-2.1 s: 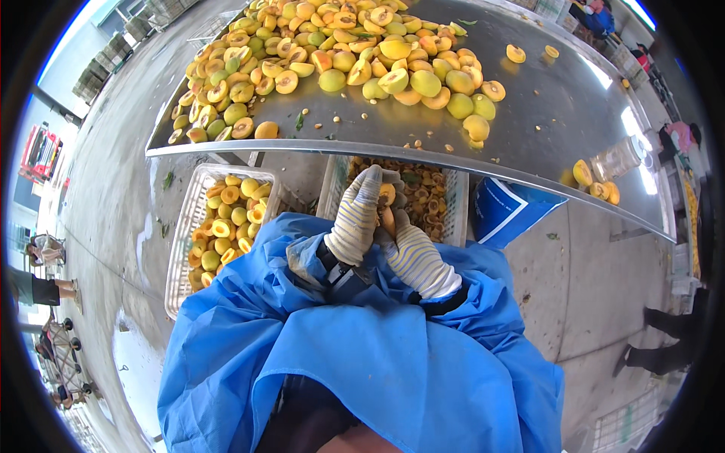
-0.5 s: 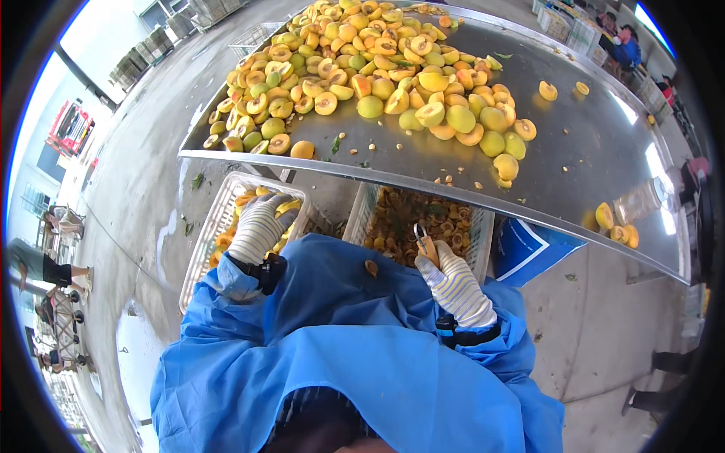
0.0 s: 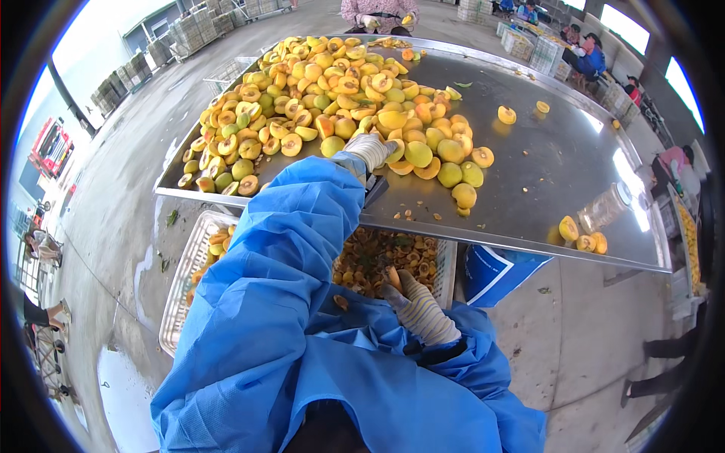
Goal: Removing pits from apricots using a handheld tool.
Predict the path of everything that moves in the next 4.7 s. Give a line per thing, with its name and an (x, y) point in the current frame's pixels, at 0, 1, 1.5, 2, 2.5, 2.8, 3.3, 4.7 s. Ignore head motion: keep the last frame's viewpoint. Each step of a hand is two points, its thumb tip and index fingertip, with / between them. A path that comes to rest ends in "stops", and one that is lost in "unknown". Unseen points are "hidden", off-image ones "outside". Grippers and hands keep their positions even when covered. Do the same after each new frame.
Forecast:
wooden-handled pitting tool: (393, 277) (394, 267) (381, 272) (402, 275) (391, 276) (375, 282) stops
yellow apricot half: (393, 149) (371, 253) (366, 259) (365, 258) (376, 262) (361, 266) (366, 265) (383, 270)
left hand: (394, 145)/(377, 144) (374, 252)/(381, 230) (367, 240)/(378, 241) (387, 239)/(390, 237) (391, 238)/(390, 244) (366, 239)/(374, 244) (372, 243)/(378, 245) (375, 248)/(376, 249)
right hand: (386, 288)/(387, 279) (384, 281)/(399, 275) (369, 287)/(380, 279) (386, 284)/(391, 259) (374, 288)/(376, 268) (362, 295)/(373, 276) (354, 296)/(361, 277) (361, 292)/(360, 282)

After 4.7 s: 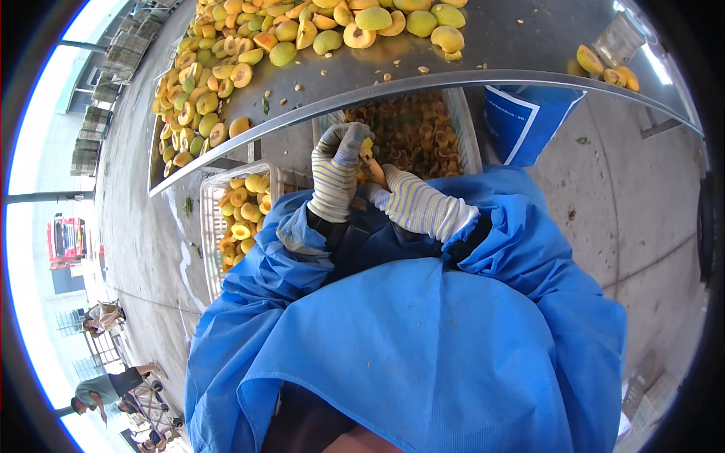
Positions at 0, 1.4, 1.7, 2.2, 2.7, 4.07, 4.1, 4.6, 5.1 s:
wooden-handled pitting tool: (373, 169) (376, 168) (379, 174) (388, 163) (386, 161) (380, 163) (380, 163) (381, 156) (382, 152)
yellow apricot half: (365, 148) (375, 150) (385, 156) (388, 141) (379, 138) (379, 138) (380, 138) (375, 131) (380, 128)
left hand: (357, 129)/(362, 131) (373, 135)/(380, 130) (392, 137)/(395, 140) (381, 121)/(393, 122) (367, 117)/(389, 113) (364, 125)/(382, 113) (364, 126)/(382, 114) (364, 125)/(380, 102) (362, 119)/(388, 97)
right hand: (364, 186)/(363, 175) (369, 182)/(369, 196) (374, 184)/(379, 198) (380, 173)/(385, 184) (382, 170)/(385, 184) (381, 168)/(381, 188) (381, 168)/(381, 188) (387, 156)/(378, 178) (395, 151)/(384, 176)

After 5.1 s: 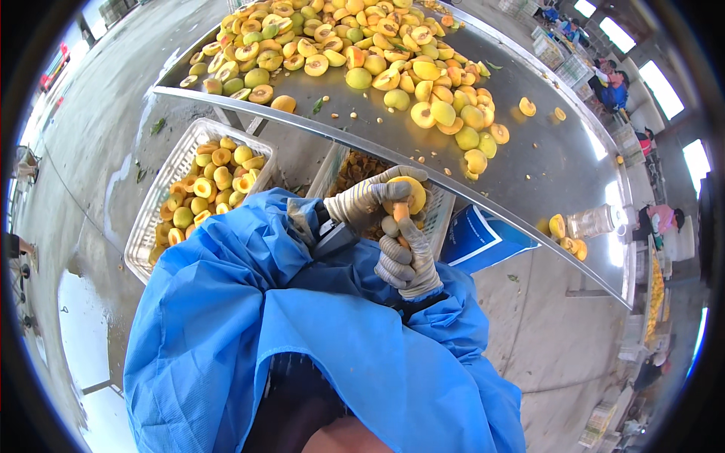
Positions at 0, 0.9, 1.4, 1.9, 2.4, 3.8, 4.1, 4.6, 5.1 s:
wooden-handled pitting tool: (401, 213) (401, 210) (409, 218) (403, 216) hidden (382, 209) (372, 219) (375, 221) (365, 225)
yellow apricot half: (408, 195) (383, 179) hidden hidden hidden hidden hidden hidden hidden
yellow-green apricot half: (443, 112) (443, 112) (443, 112) (443, 112) (442, 118) (369, 194) (364, 202) (372, 203) (372, 208)
left hand: (408, 183)/(423, 177) (376, 161)/(386, 158) (247, 164)/(244, 153) (373, 133)/(383, 114) (444, 131)/(453, 112) (363, 161)/(386, 181) (364, 165)/(381, 196) (371, 173)/(386, 192) (378, 179)/(387, 196)
right hand: (410, 218)/(392, 230) (395, 216)/(382, 228) (397, 227)/(408, 216) (400, 212)/(410, 212) (409, 212)/(410, 222) (376, 219)/(389, 213) (366, 230)/(380, 228) (363, 234)/(375, 228) (362, 227)/(356, 246)

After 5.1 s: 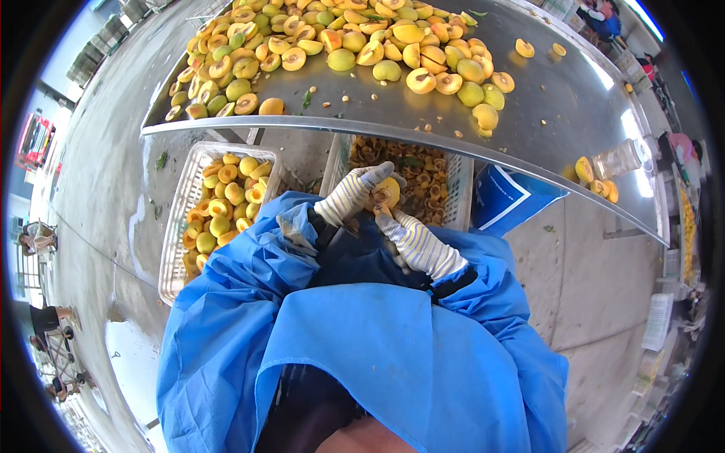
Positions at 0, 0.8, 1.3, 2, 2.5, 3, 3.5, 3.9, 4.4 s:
wooden-handled pitting tool: (383, 211) (426, 194) (420, 207) (399, 192) (393, 174) (404, 189) (370, 190) (363, 184) (387, 186)
orange apricot half: (449, 83) (449, 83) (449, 83) (401, 111) (352, 145) (388, 172) (347, 163) (355, 164) (365, 157)
left hand: (384, 160)/(400, 175) (320, 164)/(324, 161) (375, 106)/(385, 82) (423, 99)/(427, 75) (333, 123)/(352, 119) (371, 142)/(397, 147) (337, 156)/(338, 135) (348, 170)/(359, 142) (348, 142)/(363, 134)
right hand: (380, 214)/(379, 234) (421, 203)/(433, 203) (421, 223)/(427, 189) (394, 210)/(390, 190) (400, 189)/(399, 178) (397, 204)/(410, 200) (363, 211)/(367, 201) (356, 209)/(360, 195) (383, 190)/(376, 209)

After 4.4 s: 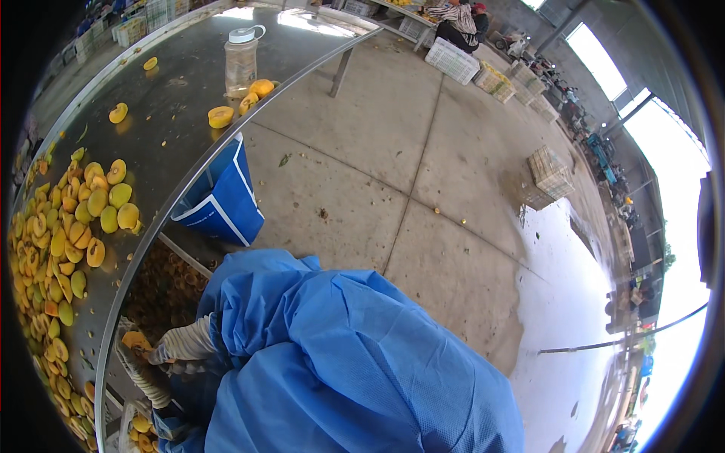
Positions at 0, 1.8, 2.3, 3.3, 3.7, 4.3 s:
wooden-handled pitting tool: (147, 353) (155, 353) (152, 331) (162, 330) (158, 288) (149, 314)
yellow apricot half: (128, 216) (128, 216) (128, 216) (128, 216) (138, 218) (121, 320)
left hand: (122, 349)/(121, 330) (114, 343)/(133, 330) (118, 345)/(122, 322) (87, 332)/(76, 324) (135, 232)/(138, 205) (103, 324)/(116, 293)
right hand: (150, 358)/(164, 370) (146, 341)/(163, 368) (155, 346)/(152, 328) (169, 346)/(167, 328) (158, 304)/(151, 294) (154, 330)/(160, 316)

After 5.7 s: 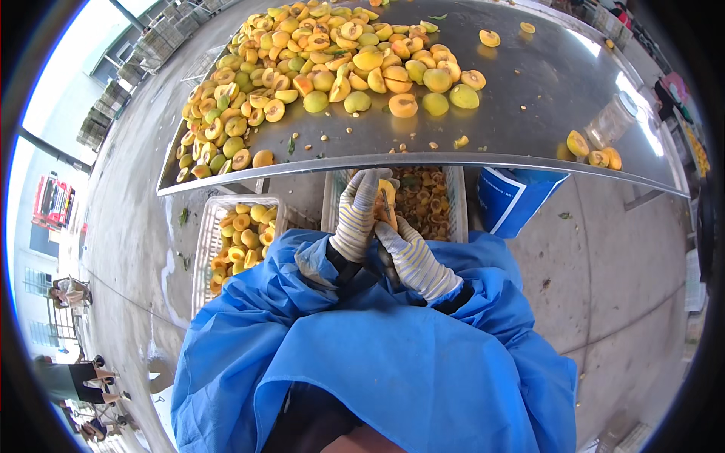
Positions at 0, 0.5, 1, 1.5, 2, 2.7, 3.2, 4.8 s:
wooden-handled pitting tool: (387, 213) (388, 223) (387, 226) (398, 214) (410, 218) (408, 218) (403, 209) (379, 224)
yellow apricot half: (385, 194) (384, 205) (388, 205) (385, 191) (252, 211) hidden hidden hidden
green-skinned apricot half: (357, 102) (357, 102) (357, 102) (357, 102) (357, 102) (356, 104) (383, 188) (382, 206)
left hand: (373, 174)/(391, 177) (384, 178)/(398, 195) (392, 180)/(403, 194) (378, 164)/(402, 171) (269, 210)/(257, 196) (364, 115)/(360, 97) (360, 168)/(390, 171) (376, 177)/(387, 193)
right hand: (382, 225)/(373, 233) (381, 236)/(377, 233) (388, 226)/(383, 245) (412, 213)/(396, 237) (407, 231)/(415, 209) (403, 232)/(409, 217) (396, 224)/(407, 213) (381, 224)/(375, 249)

